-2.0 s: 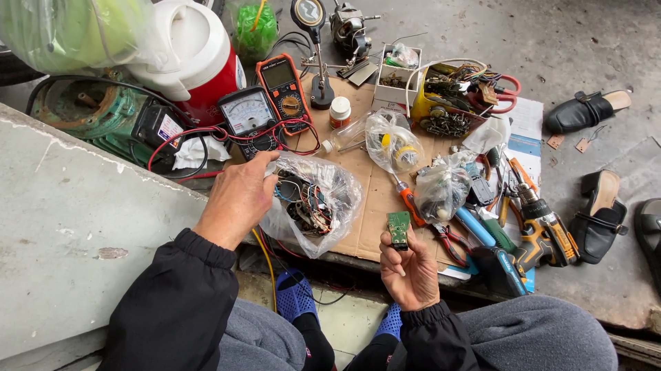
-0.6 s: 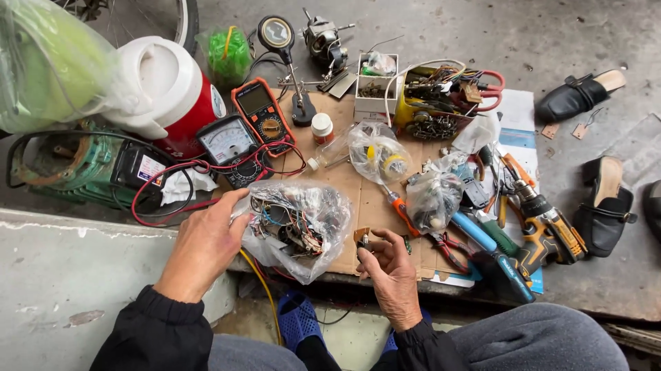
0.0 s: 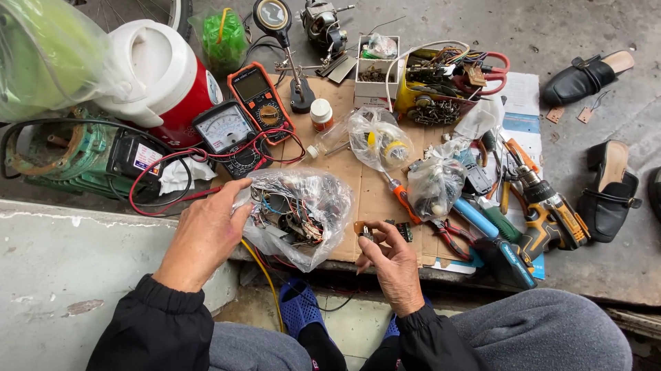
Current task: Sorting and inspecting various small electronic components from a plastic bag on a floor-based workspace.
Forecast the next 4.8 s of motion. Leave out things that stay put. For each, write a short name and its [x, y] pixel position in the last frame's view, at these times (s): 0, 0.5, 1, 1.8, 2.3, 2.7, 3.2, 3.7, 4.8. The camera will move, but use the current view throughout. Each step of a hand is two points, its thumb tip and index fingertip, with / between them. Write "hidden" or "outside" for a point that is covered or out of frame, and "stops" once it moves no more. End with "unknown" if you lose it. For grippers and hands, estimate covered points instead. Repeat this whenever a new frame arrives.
small green and brown circuit board: [364, 230] [363, 231] [363, 230] [362, 230] [367, 233] [372, 234] [370, 231] [372, 232] [385, 204]
left hand: [247, 210]/[246, 183] [245, 212]/[248, 184] [247, 213]/[248, 185] [249, 214]/[250, 184] [254, 215]/[256, 186] [253, 213]/[254, 184] [248, 212]/[253, 184] [247, 213]/[249, 184] [251, 208]/[259, 176]
right hand: [362, 243]/[364, 224] [362, 244]/[363, 229] [360, 244]/[363, 227] [360, 244]/[365, 224] [365, 244]/[365, 233] [377, 237]/[372, 218] [381, 236]/[377, 219] [381, 238]/[378, 220] [392, 201]/[372, 198]

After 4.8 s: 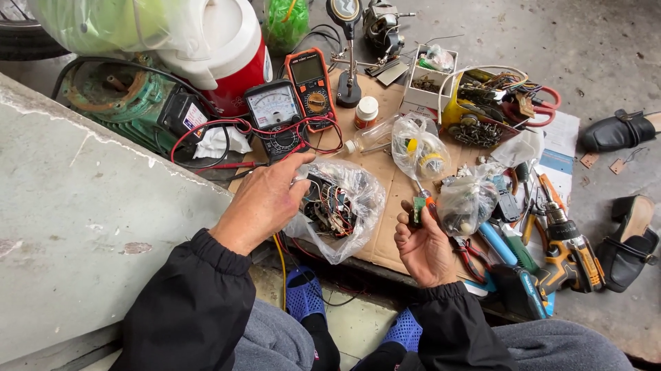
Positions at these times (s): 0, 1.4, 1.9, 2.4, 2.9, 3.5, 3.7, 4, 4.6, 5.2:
clear plastic bag of wires and components: [336, 207] [333, 194] [337, 196] [330, 200] [333, 197] [331, 187] [331, 188] [332, 190] [331, 191] [344, 196]
small green and brown circuit board: [418, 209] [399, 194] stops
left hand: [303, 186]/[314, 157] [277, 177]/[284, 130] [279, 180]/[286, 130] [279, 181]/[288, 128] [266, 185]/[272, 132] [275, 182]/[268, 130] [272, 182]/[267, 131] [273, 180]/[265, 126] [272, 180]/[265, 126] [275, 189]/[273, 136]
right hand: [426, 208]/[405, 201] [342, 215]/[344, 209] [326, 203]/[333, 204] [345, 211]/[331, 197] [328, 203]/[342, 214] [299, 178]/[298, 177] [311, 182]/[312, 182] [319, 177]/[319, 178] [318, 201]/[318, 197] [303, 209]/[299, 200]

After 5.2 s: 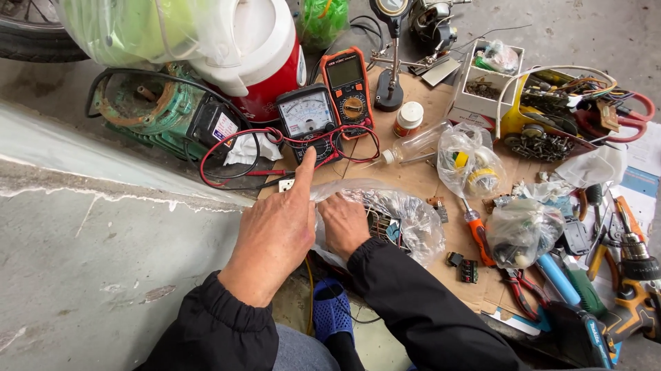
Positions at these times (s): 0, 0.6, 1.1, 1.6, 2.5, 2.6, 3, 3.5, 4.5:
clear plastic bag of wires and components: [380, 222] [373, 236] [371, 234] [382, 213] [393, 206] [391, 204] [387, 212] [388, 218] [389, 234]
round white timer switch with wires: hidden hidden hidden hidden hidden hidden hidden [374, 217] [413, 218]
left hand: [304, 211]/[304, 150] [297, 230]/[296, 179] [355, 257]/[361, 257] [382, 223]/[366, 188] [364, 207]/[381, 190] [399, 212]/[417, 206] [384, 218]/[374, 201] [371, 204]/[362, 195] [375, 202]/[368, 199]
right hand: [332, 218]/[327, 208] [377, 250]/[370, 231] [397, 291]/[391, 282] [432, 268]/[423, 254] [439, 248]/[449, 243] [438, 249]/[447, 246] [430, 240]/[445, 249] [437, 249]/[451, 245] [420, 219]/[415, 212]

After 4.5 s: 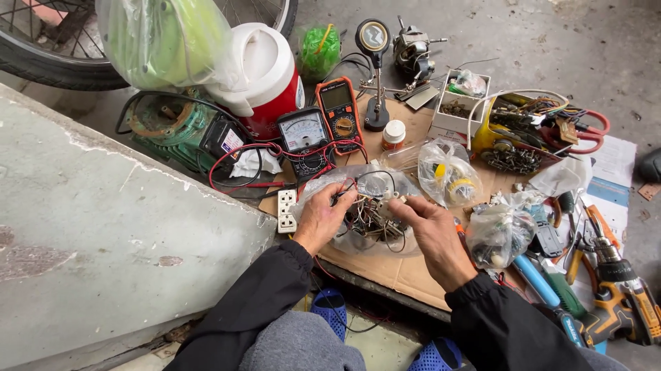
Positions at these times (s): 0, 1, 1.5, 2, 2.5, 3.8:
round white timer switch with wires: [388, 206] [388, 197] [403, 213] [398, 284] [389, 284] [402, 282]
left hand: [356, 193]/[352, 194] [369, 192]/[382, 192] [369, 210]/[379, 205] [391, 314]/[394, 267] [382, 310]/[381, 274] [389, 304]/[398, 278]
right hand: [391, 204]/[389, 200] [409, 194]/[398, 194] [426, 217]/[417, 208] [395, 331]/[400, 306] [392, 307]/[402, 297] [407, 297]/[404, 316]

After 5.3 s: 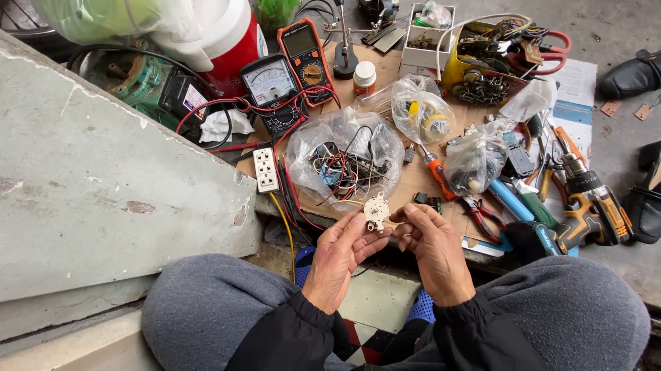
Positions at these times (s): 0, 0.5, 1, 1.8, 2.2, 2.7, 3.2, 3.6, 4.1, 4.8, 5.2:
left hand: [360, 220]/[369, 209] [361, 220]/[370, 210] [370, 223]/[379, 217] [367, 227]/[369, 210] [369, 228]/[370, 210] [368, 228]/[369, 208] [368, 229]/[367, 208] [367, 229]/[369, 208] [355, 214]/[367, 208] [355, 218]/[349, 200] [353, 221]/[350, 203]
right hand: [413, 207]/[399, 212] [408, 209]/[395, 214] [406, 209]/[397, 209] [412, 209]/[404, 210] [412, 210]/[402, 211] [410, 211]/[401, 212] [408, 212]/[397, 214] [410, 209]/[400, 222] [399, 217]/[392, 206] [386, 223]/[379, 218] [379, 232]/[372, 227]

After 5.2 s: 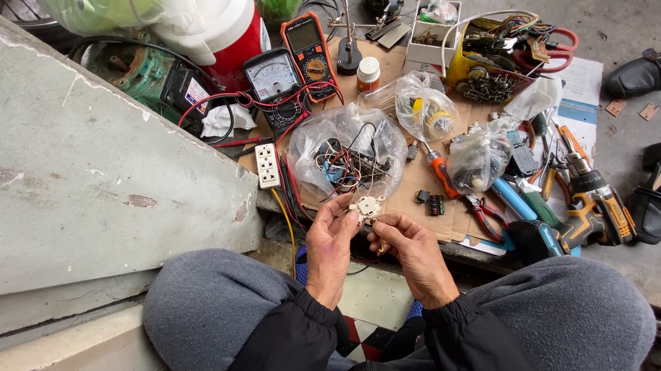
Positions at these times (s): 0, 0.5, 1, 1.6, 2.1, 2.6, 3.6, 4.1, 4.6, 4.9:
clear plastic bag of wires and components: [347, 155] [347, 155] [346, 163] [353, 144] [355, 149] [356, 136] [356, 134] [358, 143] [362, 152] [363, 153]
round white timer switch with wires: [368, 207] [400, 205] [395, 213] stops
black push-button switch assembly: hidden hidden hidden hidden hidden hidden [370, 152] [381, 141] [354, 111] [353, 85]
left hand: [355, 217]/[352, 198] [346, 217]/[344, 198] [366, 174]/[376, 167] [332, 155]/[329, 152] [344, 155]/[336, 156] [371, 156]/[372, 159] [362, 172]/[362, 170] [381, 154]/[381, 150] [341, 111]/[347, 102] [340, 89]/[345, 78]
right hand: [381, 228]/[374, 224] [410, 217]/[404, 214] [425, 175]/[421, 169] [413, 156]/[415, 121] [414, 150]/[418, 152] [415, 137]/[428, 108] [409, 156]/[416, 123] [419, 163]/[427, 143] [419, 161]/[425, 137] [418, 163]/[428, 149]

